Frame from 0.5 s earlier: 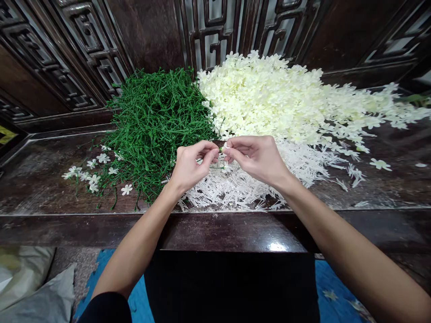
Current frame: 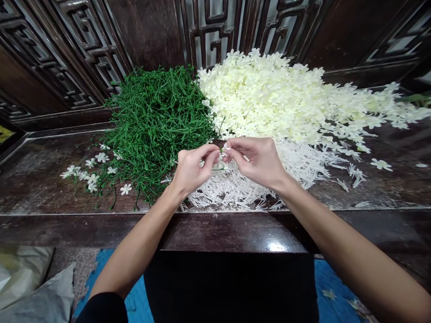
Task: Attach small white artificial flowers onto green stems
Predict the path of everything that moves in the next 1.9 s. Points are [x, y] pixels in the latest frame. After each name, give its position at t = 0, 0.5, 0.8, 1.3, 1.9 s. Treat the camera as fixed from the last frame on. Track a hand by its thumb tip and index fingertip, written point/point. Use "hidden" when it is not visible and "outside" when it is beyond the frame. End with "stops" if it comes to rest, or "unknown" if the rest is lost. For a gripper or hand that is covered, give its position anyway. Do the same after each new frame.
left hand: [217, 153]/[221, 154] [215, 156]/[223, 159] [214, 145]/[217, 144] [226, 152]/[225, 151] [224, 152]/[223, 154]
right hand: [227, 152]/[222, 160] [227, 156]/[223, 164] [229, 141]/[224, 134] [221, 166]/[212, 135] [225, 151]/[222, 157]

